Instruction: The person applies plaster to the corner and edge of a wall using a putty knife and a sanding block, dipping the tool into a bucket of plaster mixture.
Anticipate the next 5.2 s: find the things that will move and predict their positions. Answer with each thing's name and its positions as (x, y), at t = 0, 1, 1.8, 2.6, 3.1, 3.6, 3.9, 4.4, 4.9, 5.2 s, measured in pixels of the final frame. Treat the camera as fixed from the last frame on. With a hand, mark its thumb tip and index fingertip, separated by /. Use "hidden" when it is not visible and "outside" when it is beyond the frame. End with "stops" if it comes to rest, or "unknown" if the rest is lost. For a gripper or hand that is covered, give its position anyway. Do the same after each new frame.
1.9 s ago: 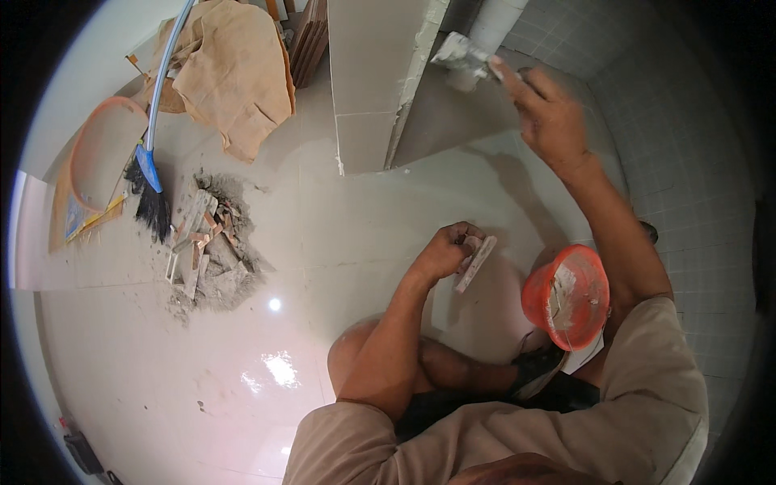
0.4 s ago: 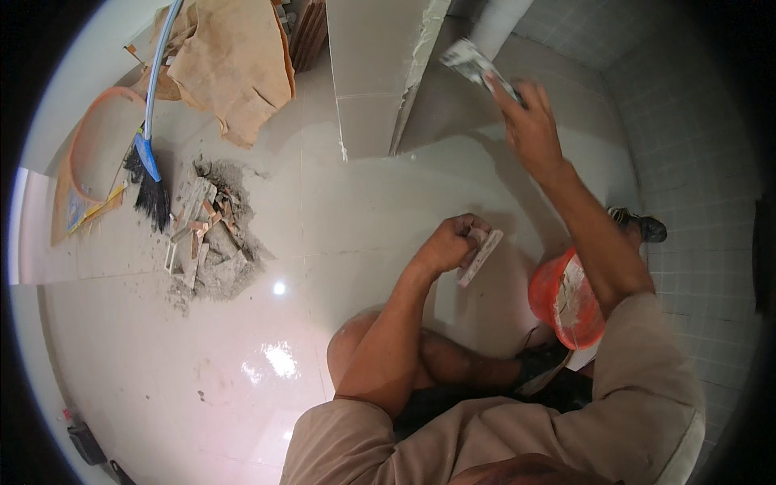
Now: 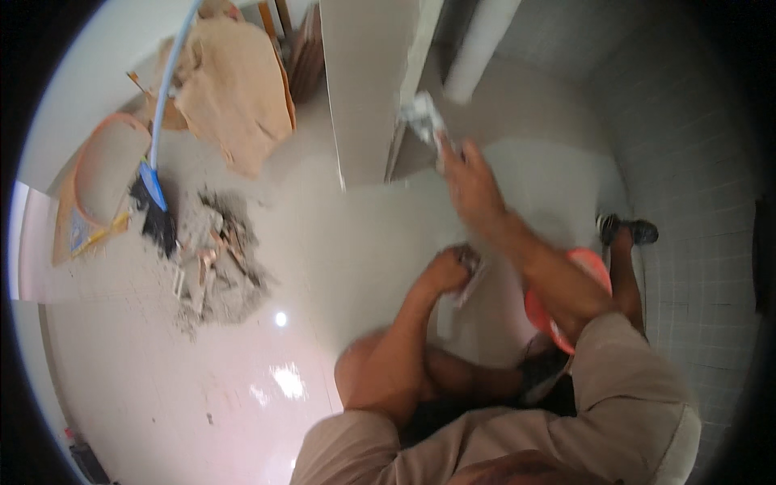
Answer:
metal putty knife: (432, 127) (426, 175) (440, 150) (419, 109) (414, 89) (591, 285) (575, 288) (561, 299) stops
pink rectangular grout float: (468, 279) (455, 305) (464, 291) (465, 294) (461, 290) (437, 226) (457, 254) (481, 261) (598, 151) (594, 16)
left hand: (460, 272)/(471, 262) (478, 272)/(478, 264) (467, 277)/(471, 271) (466, 274)/(470, 272) (458, 279)/(469, 272) (426, 229)/(427, 201) (436, 257)/(441, 221) (467, 302)/(472, 270) (267, 373)/(254, 369) (266, 380)/(251, 376)
right hand: (441, 165)/(434, 127) (427, 211)/(431, 179) (463, 194)/(446, 169) (468, 130)/(439, 104) (466, 111)/(436, 84) (598, 306)/(601, 284) (589, 304)/(593, 286) (476, 291)/(498, 270) (616, 170)/(596, 141) (632, 37)/(596, 6)

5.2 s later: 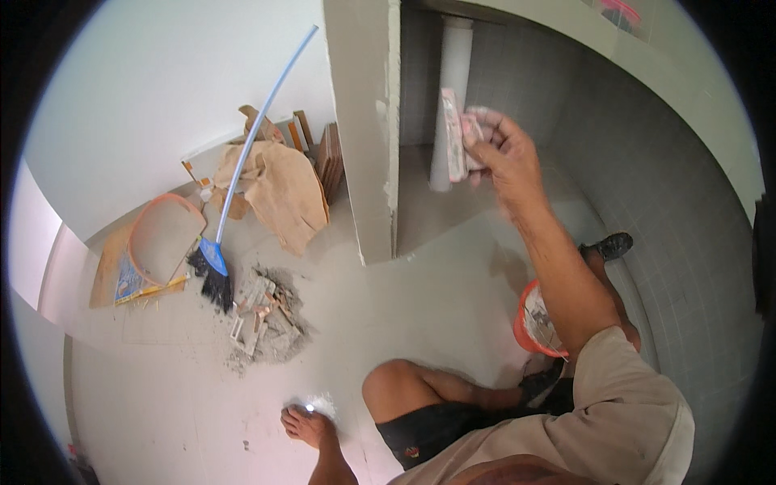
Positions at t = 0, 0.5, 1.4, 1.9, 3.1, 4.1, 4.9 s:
pink rectangular grout float: (456, 135) (397, 24) (395, 43) (396, 45) (394, 186) (427, 164) (415, 141)
right hand: (470, 136)/(461, 125) (397, 28)/(411, 9) (398, 43)/(403, 20) (406, 37)/(408, 23) (399, 192)/(398, 169) (435, 169)/(433, 141) (425, 147)/(422, 125)

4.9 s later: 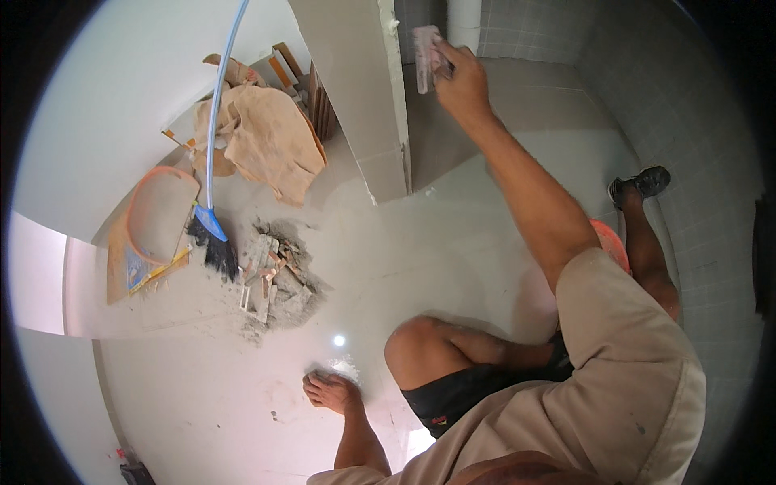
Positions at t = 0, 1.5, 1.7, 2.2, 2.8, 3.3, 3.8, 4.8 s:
pink rectangular grout float: (427, 58) (433, 30) (437, 35) (428, 17) (402, 2) (404, 40) outside outside
right hand: (441, 65)/(434, 38) (437, 42)/(449, 30) (449, 50)/(459, 41) (454, 34)/(460, 23) (433, 10)/outside (433, 58)/(429, 47) outside outside

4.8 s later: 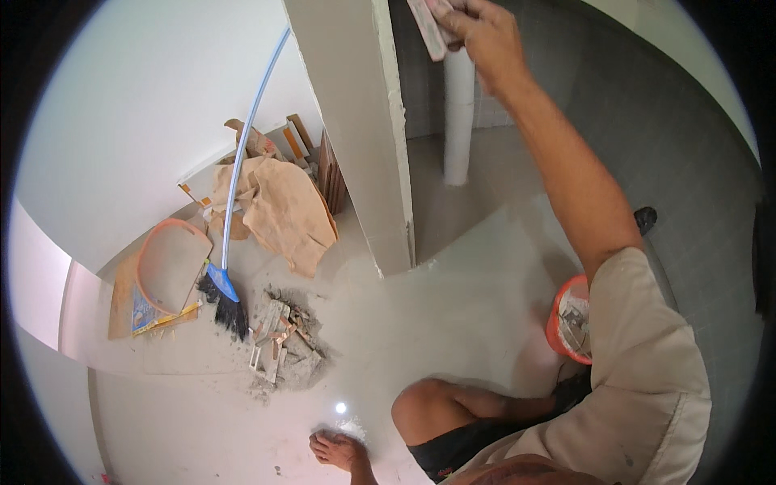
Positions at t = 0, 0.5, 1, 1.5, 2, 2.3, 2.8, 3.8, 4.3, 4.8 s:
pink rectangular grout float: (428, 22) (446, 158) outside (415, 16) (412, 32) (404, 35) (404, 58) (420, 229) (429, 173) (428, 111)
right hand: (437, 6)/(430, 4) (456, 154)/(448, 138) (445, 7)/outside (422, 31)/outside (409, 38)/(409, 6) (409, 37)/(408, 8) (412, 67)/(403, 34) (427, 237)/(420, 214) (438, 191)/(430, 168) (437, 127)/(428, 100)

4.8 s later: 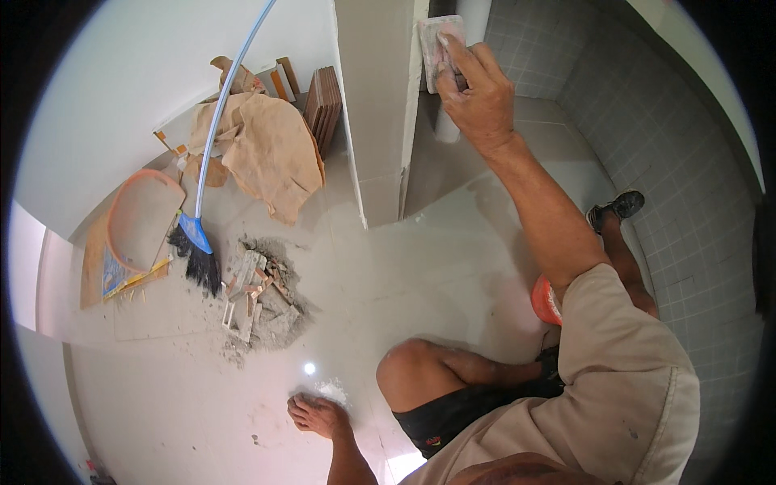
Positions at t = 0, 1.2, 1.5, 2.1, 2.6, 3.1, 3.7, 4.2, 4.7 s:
pink rectangular grout float: (441, 52) outside (421, 77) (449, 39) (436, 21) (432, 155) (457, 34) (453, 41) (428, 50)
right hand: (448, 70)/(444, 41) outside (425, 94)/(421, 65) (464, 50)/(461, 26) (446, 9)/outside (442, 144)/(426, 125) (473, 59)/(450, 32) (460, 54)/(450, 27) (437, 69)/(434, 37)

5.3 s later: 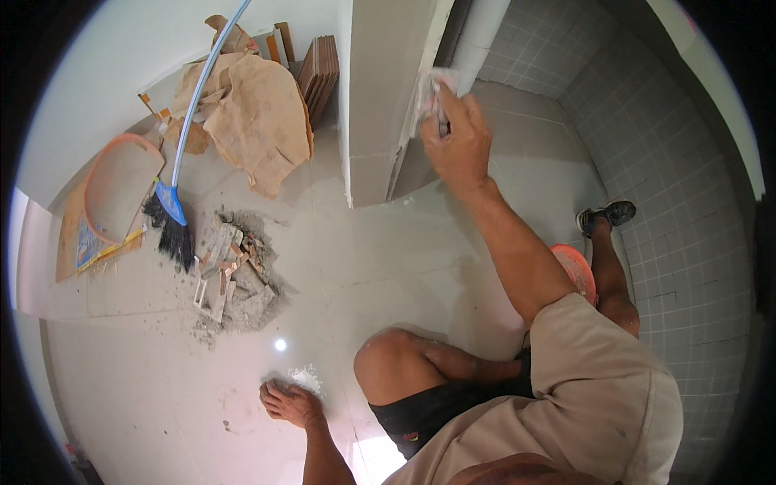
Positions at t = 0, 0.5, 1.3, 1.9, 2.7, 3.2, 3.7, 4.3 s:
pink rectangular grout float: (438, 99) (425, 135) (422, 113) outside outside outside outside outside
right hand: (437, 112)/(441, 79) (427, 141)/(433, 109) (421, 130)/(427, 99) outside outside outside outside outside

